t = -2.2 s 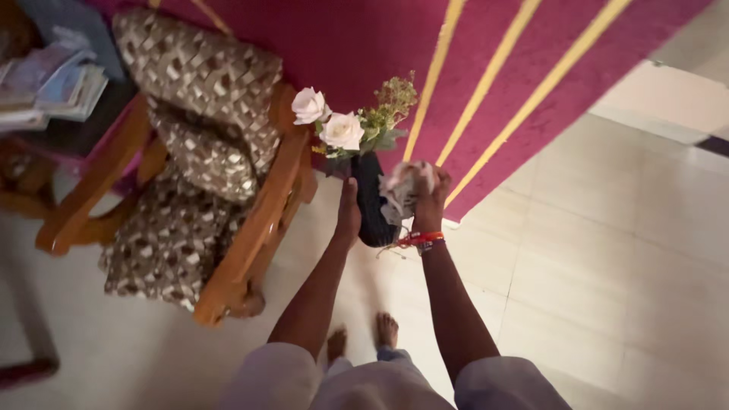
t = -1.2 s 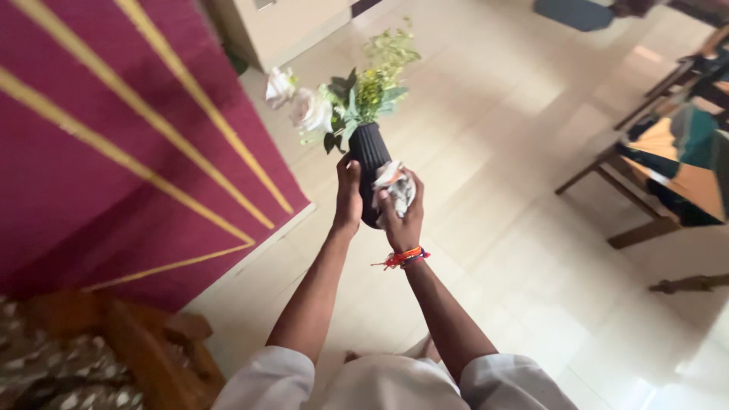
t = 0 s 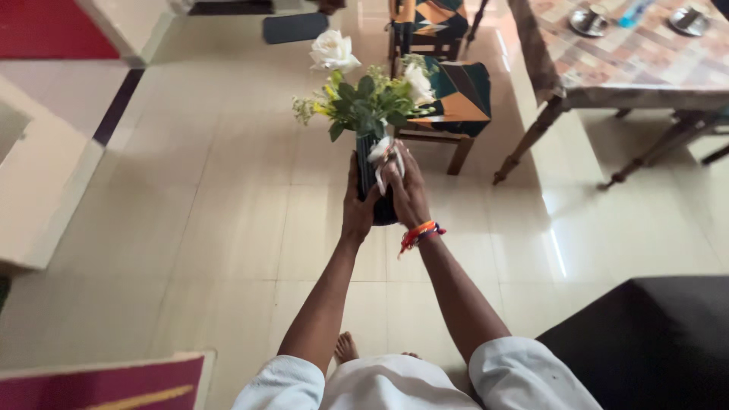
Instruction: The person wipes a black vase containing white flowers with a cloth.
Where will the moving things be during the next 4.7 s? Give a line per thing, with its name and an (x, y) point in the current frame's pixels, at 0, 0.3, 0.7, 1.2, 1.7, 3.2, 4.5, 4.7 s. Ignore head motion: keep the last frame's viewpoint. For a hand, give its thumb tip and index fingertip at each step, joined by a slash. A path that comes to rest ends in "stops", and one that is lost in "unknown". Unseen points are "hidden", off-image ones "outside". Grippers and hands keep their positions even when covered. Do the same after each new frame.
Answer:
black ribbed vase with white flowers: (367, 150) (387, 142) (408, 146) (421, 154) (450, 132) (529, 39) outside outside
white wiping cloth: (384, 157) (394, 155) (411, 169) (434, 149) (454, 124) (521, 56) outside outside
left hand: (381, 183)/(353, 151) (396, 181)/(376, 146) (405, 181)/(392, 151) (424, 177)/(413, 146) (456, 151)/(446, 127) (517, 55)/(513, 40) outside outside
right hand: (390, 166)/(395, 141) (401, 165)/(404, 137) (414, 182)/(422, 161) (438, 157)/(447, 136) (463, 133)/(467, 115) (523, 55)/(531, 48) outside outside

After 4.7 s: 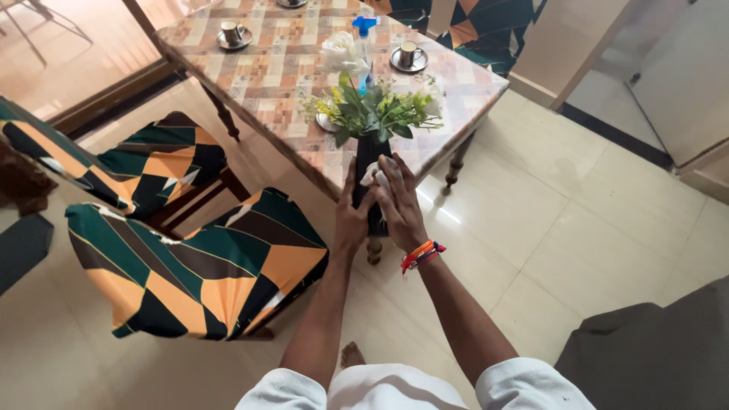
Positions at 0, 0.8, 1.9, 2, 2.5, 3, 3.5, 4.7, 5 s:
black ribbed vase with white flowers: (370, 153) (391, 110) (390, 33) (383, 25) (376, 10) outside outside outside outside
white wiping cloth: (375, 175) (396, 125) (415, 54) (405, 43) (383, 6) (398, 1) outside outside outside
left hand: (376, 188)/(353, 157) (390, 138)/(377, 114) (389, 51)/(376, 39) (381, 41)/(371, 31) (376, 26)/(371, 14) (387, 12)/(375, 2) (367, 2)/outside outside outside
right hand: (384, 189)/(384, 159) (398, 141)/(400, 115) (413, 66)/(417, 44) (403, 59)/(406, 35) (383, 17)/outside (395, 6)/outside (385, 3)/outside outside outside

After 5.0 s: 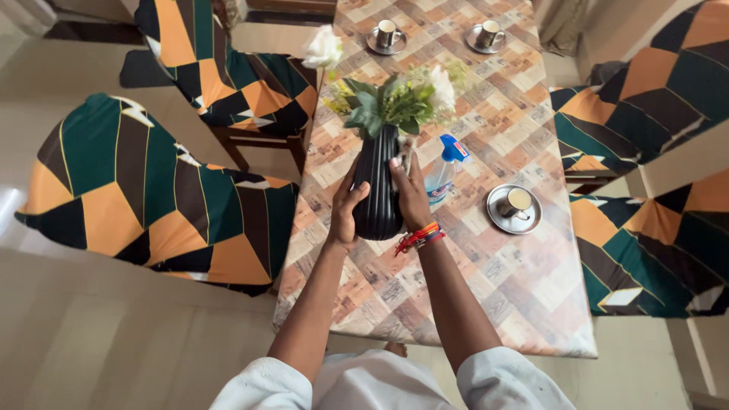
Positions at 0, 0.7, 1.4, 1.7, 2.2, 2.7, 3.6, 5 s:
black ribbed vase with white flowers: (379, 157) (351, 133) (336, 114) (344, 119) (330, 109) (327, 144) (322, 146) (314, 130)
white wiping cloth: (407, 154) (373, 151) (364, 152) (385, 149) (358, 147) (322, 116) (321, 120) (321, 113)
left hand: (361, 182)/(360, 156) (348, 168)/(335, 139) (334, 145)/(311, 119) (340, 148)/(320, 119) (355, 156)/(304, 118) (344, 162)/(314, 133) (336, 167)/(311, 136) (327, 164)/(299, 129)
right hand: (392, 163)/(401, 140) (374, 161)/(374, 134) (367, 171)/(366, 134) (377, 158)/(380, 136) (371, 168)/(357, 139) (333, 118)/(326, 87) (337, 123)/(324, 102) (338, 126)/(329, 98)

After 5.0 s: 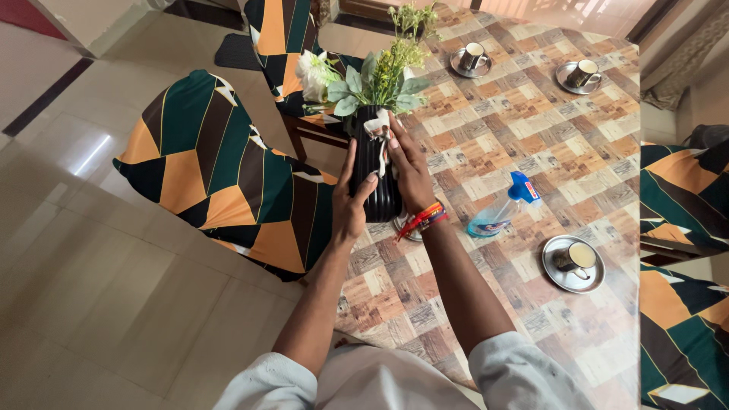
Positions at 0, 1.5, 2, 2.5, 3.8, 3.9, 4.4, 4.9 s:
black ribbed vase with white flowers: (368, 143) (356, 121) (360, 121) (354, 127) (366, 136) (368, 136) (373, 134) (382, 135)
white wiping cloth: (378, 129) (379, 163) (375, 138) (370, 156) (399, 147) (411, 163) (421, 176) (430, 172)
left hand: (372, 177)/(354, 140) (362, 162)/(337, 131) (366, 170)/(345, 138) (359, 170)/(337, 140) (366, 177)/(343, 144) (361, 175)/(344, 145) (362, 177)/(349, 142) (382, 184)/(355, 142)
right hand: (391, 143)/(389, 117) (374, 181)/(369, 157) (370, 161)/(364, 130) (370, 177)/(365, 146) (397, 163)/(408, 134) (419, 167)/(429, 139) (438, 171)/(418, 155) (447, 173)/(426, 154)

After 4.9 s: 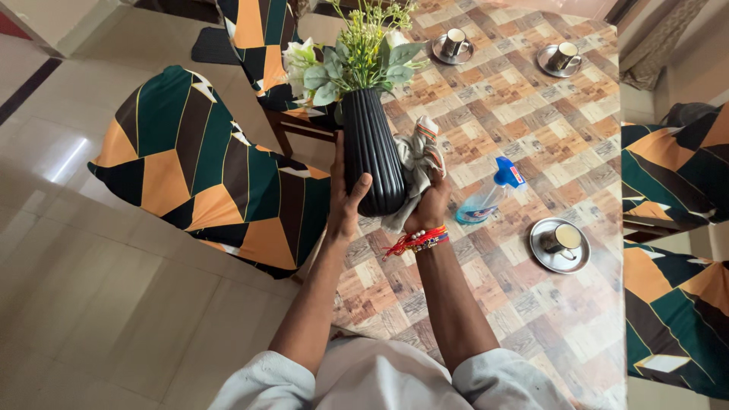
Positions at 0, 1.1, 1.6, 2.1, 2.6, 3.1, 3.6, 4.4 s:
black ribbed vase with white flowers: (367, 125) (356, 124) (361, 146) (350, 140) (348, 127) (350, 124) (353, 149) (339, 126)
white wiping cloth: (417, 162) (369, 157) (377, 112) (363, 120) (360, 161) (359, 139) (358, 112) (347, 163)
left hand: (369, 175)/(340, 134) (363, 175)/(336, 135) (375, 190)/(348, 142) (365, 188)/(340, 140) (357, 183)/(327, 138) (364, 184)/(336, 137) (370, 193)/(347, 147) (344, 184)/(319, 141)
right hand: (434, 163)/(413, 143) (372, 169)/(364, 149) (382, 121)/(384, 111) (369, 144)/(369, 119) (371, 186)/(365, 164) (366, 161)/(360, 129) (363, 131)/(362, 97) (354, 192)/(353, 156)

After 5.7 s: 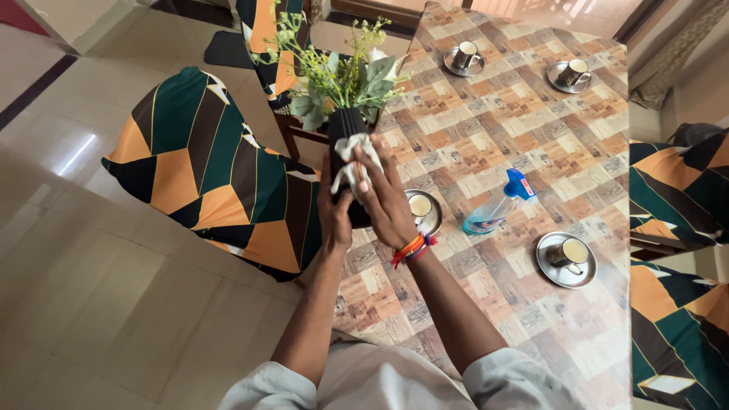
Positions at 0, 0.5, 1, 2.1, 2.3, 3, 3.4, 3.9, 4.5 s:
black ribbed vase with white flowers: (347, 130) (353, 134) (367, 140) (368, 136) (365, 160) (364, 134) (371, 133) (346, 125) (373, 135)
white wiping cloth: (354, 161) (375, 165) (397, 181) (371, 169) (376, 149) (381, 180) (394, 188) (381, 228) (394, 234)
left hand: (354, 189)/(328, 150) (358, 189)/(334, 149) (363, 191)/(343, 150) (362, 194)/(350, 152) (374, 200)/(365, 158) (366, 183)/(343, 145) (374, 184)/(350, 142) (354, 173)/(324, 139) (376, 190)/(347, 146)
right hand: (362, 185)/(359, 149) (378, 184)/(380, 151) (396, 175)/(395, 150) (374, 178)/(368, 153) (381, 154)/(379, 128) (370, 199)/(385, 166) (403, 169)/(399, 149) (396, 188)/(388, 174) (424, 182)/(397, 175)

